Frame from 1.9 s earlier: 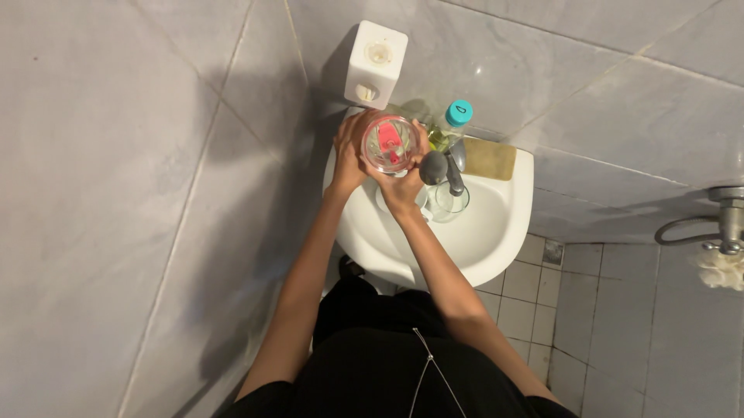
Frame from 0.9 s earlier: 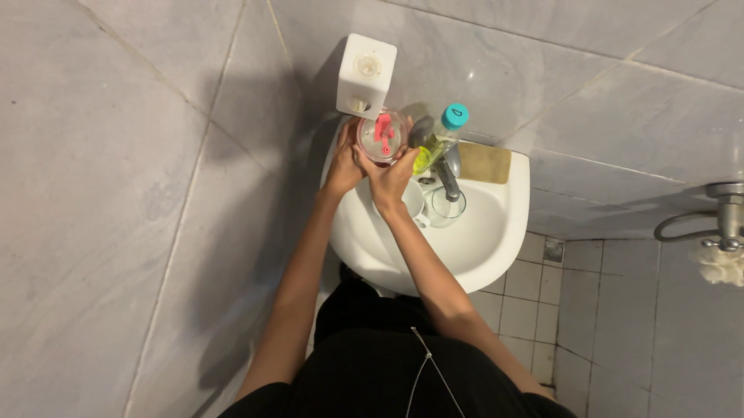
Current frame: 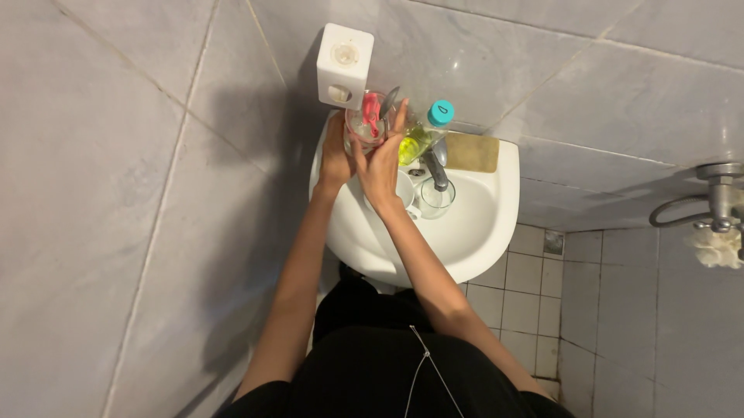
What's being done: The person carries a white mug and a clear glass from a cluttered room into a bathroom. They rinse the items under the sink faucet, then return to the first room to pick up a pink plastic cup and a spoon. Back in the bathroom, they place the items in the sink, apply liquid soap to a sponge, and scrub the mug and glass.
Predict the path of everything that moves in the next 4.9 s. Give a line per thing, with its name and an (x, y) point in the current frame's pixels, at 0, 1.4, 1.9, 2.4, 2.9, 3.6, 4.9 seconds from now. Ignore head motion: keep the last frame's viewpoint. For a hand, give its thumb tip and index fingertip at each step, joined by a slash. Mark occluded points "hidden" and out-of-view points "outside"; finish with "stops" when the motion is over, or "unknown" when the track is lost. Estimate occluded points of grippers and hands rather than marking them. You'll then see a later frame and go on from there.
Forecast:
metal spoon: (388, 108) (519, 192) (502, 180) (432, 121) (414, 119) (424, 131) (424, 131)
bottle of yellow liquid soap: (423, 135) (423, 135) (422, 160) (354, 215) (356, 208) (355, 212) (347, 34)
turquoise bottle cap: (442, 111) (442, 111) (421, 161) (349, 217) (354, 211) (351, 214) hidden
left hand: (371, 139)/(351, 109) (444, 155)/(395, 125) (447, 165)/(411, 145) (384, 217)/(338, 204) (381, 211)/(340, 198) (382, 219)/(343, 198) (364, 219)/(352, 205)
right hand: (348, 136)/(377, 138) (500, 216)/(492, 226) (517, 210)/(505, 222) (453, 128)/(456, 128) (430, 123)/(446, 115) (500, 150)/(499, 145) (355, 24)/(384, 22)

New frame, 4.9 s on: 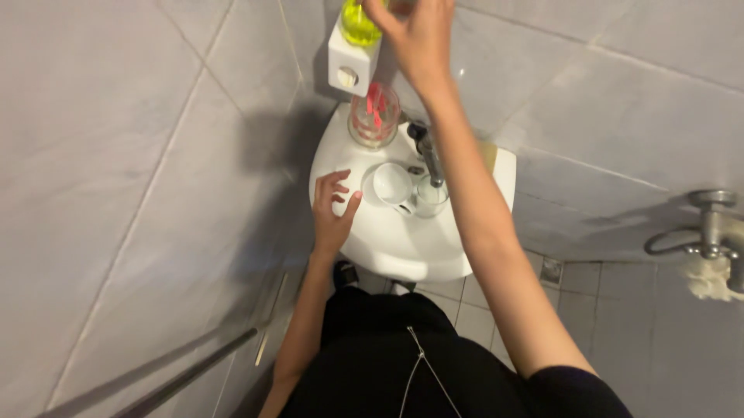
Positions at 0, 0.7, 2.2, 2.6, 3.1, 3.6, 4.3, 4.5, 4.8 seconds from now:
bottle of yellow liquid soap: (362, 16) (364, 38) stops
clear drinking glass: (431, 195) (431, 195) (462, 212) (513, 229) (557, 249) (571, 220) (495, 165) stops
yellow-green sponge: (487, 156) (487, 156) (487, 156) (487, 156) (492, 158) (508, 204) (390, 190) (387, 189) (382, 186)
left hand: (358, 193)/(349, 178) (385, 196)/(380, 176) (397, 211)/(392, 162) (427, 229)/(421, 192) (480, 174)/(496, 151) (486, 237)/(486, 186) (365, 190)/(365, 173) (356, 191)/(365, 174) (353, 188)/(362, 173)
right hand: outside/(395, 1) (448, 129)/(473, 99) (446, 226)/(483, 195) (492, 239)/(541, 215) (537, 259)/(598, 241) (547, 228)/(611, 206) (487, 177)/(527, 150) stops

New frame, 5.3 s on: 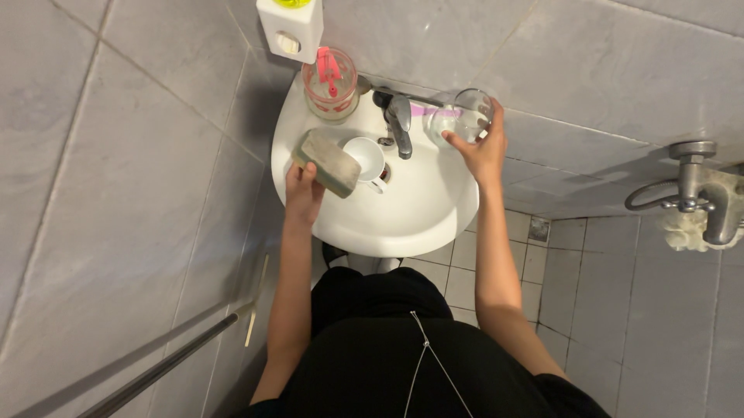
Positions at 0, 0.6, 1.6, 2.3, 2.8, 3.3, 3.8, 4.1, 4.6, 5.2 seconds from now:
white mug: (364, 159) (364, 159) (375, 179) (500, 231) (469, 209) (480, 192) (492, 203) (494, 203) (488, 204) (485, 201)
yellow-green sponge: (328, 163) (298, 165) (300, 172) (392, 180) (392, 180) (395, 171) (405, 178) (407, 180) (400, 186) (408, 180)
left hand: (312, 159)/(315, 146) (285, 163)/(285, 155) (286, 159)/(290, 148) (407, 153)/(377, 136) (413, 116)/(411, 112) (405, 194)/(383, 168) (415, 190)/(403, 167) (419, 181)/(399, 152) (409, 173)/(401, 170) (418, 162)/(415, 174)
right hand: (445, 134)/(492, 97) (441, 165)/(452, 162) (392, 193)/(394, 206) (515, 257)/(504, 273) (486, 232)/(477, 246) (495, 219)/(484, 240) (501, 229)/(492, 252) (504, 230)/(495, 252) (501, 228)/(491, 252) (498, 224)/(489, 248)

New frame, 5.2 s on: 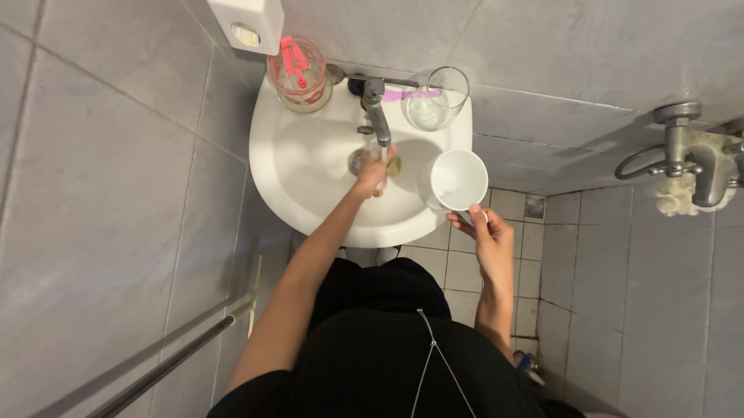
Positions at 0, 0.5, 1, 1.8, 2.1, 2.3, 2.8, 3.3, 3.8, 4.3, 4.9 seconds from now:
white mug: (457, 180) (446, 173) (421, 175) (413, 168) (404, 171) (401, 173) (417, 177) (344, 174) (347, 158) (350, 159) (334, 162)
yellow-green sponge: (387, 166) (349, 143) (372, 125) (372, 134) (364, 139) (364, 138) (358, 169) (294, 157) (286, 160) (326, 165) (328, 173)
left hand: (396, 147)/(395, 160) (357, 153)/(348, 114) (369, 141)/(386, 91) (373, 153)/(391, 98) (379, 153)/(390, 102) (380, 151)/(392, 96) (373, 184)/(390, 136) (306, 152)/(284, 125) (289, 151)/(264, 130) (326, 162)/(313, 129) (326, 160)/(319, 152)
right hand: (474, 203)/(466, 227) (465, 198)/(456, 218) (450, 196)/(445, 217) (444, 190)/(435, 209) (434, 189)/(430, 209) (432, 188)/(426, 209) (443, 194)/(436, 207) (377, 183)/(380, 197) (377, 170)/(376, 181) (370, 173)/(376, 181) (374, 194)/(387, 179)

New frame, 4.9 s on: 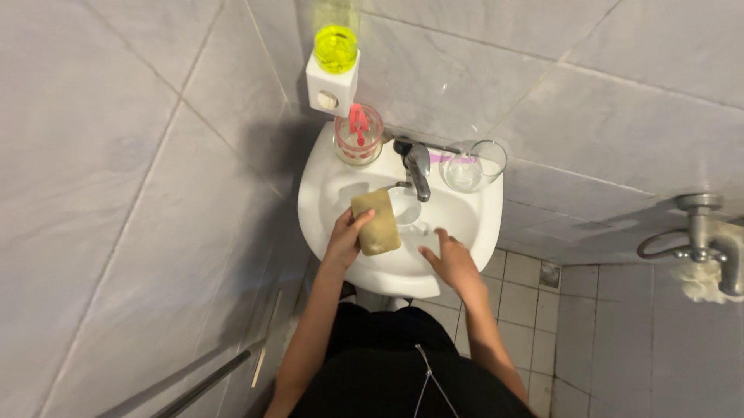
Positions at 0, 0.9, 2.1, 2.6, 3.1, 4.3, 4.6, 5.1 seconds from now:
bottle of yellow liquid soap: (336, 35) hidden (447, 238) (444, 231) (459, 237) (496, 214) stops
turquoise bottle cap: hidden hidden hidden (405, 211) (398, 218) (382, 187) (379, 187) (375, 188)
yellow-green sponge: (375, 222) (363, 223) (389, 229) (395, 214) (399, 221) stops
left hand: (376, 210)/(368, 201) (360, 212)/(366, 206) (396, 190)/(385, 212) (412, 217)/(402, 207) (409, 215)/(402, 217) (382, 184)/(392, 189) (379, 184)/(392, 189) (375, 183)/(387, 188)

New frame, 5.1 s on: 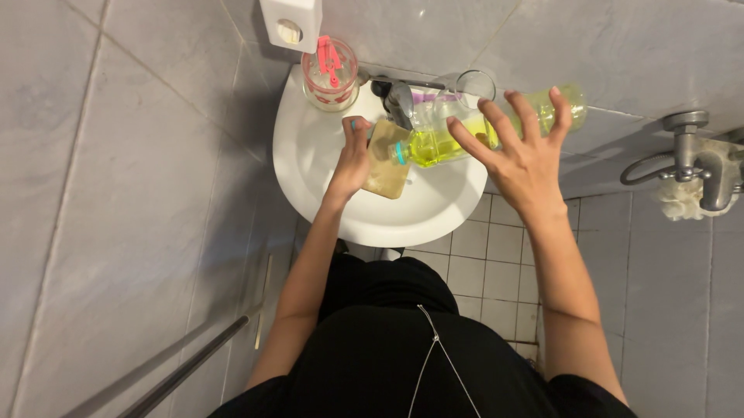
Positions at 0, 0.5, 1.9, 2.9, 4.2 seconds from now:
bottle of yellow liquid soap: (491, 132) (505, 119) (477, 159) (439, 150) outside
turquoise bottle cap: (355, 124) (368, 135) (373, 128) (387, 126) hidden
yellow-green sponge: (385, 159) (388, 162) (391, 169) (379, 185) (345, 171)
left hand: (354, 117)/(367, 124) (355, 123)/(370, 131) (360, 118)/(386, 123) (386, 137)/(391, 93) (346, 160)/(331, 141)
right hand: (484, 119)/(454, 117) (485, 98)/(465, 103) (464, 183)/(481, 139) (450, 174)/(442, 128) outside

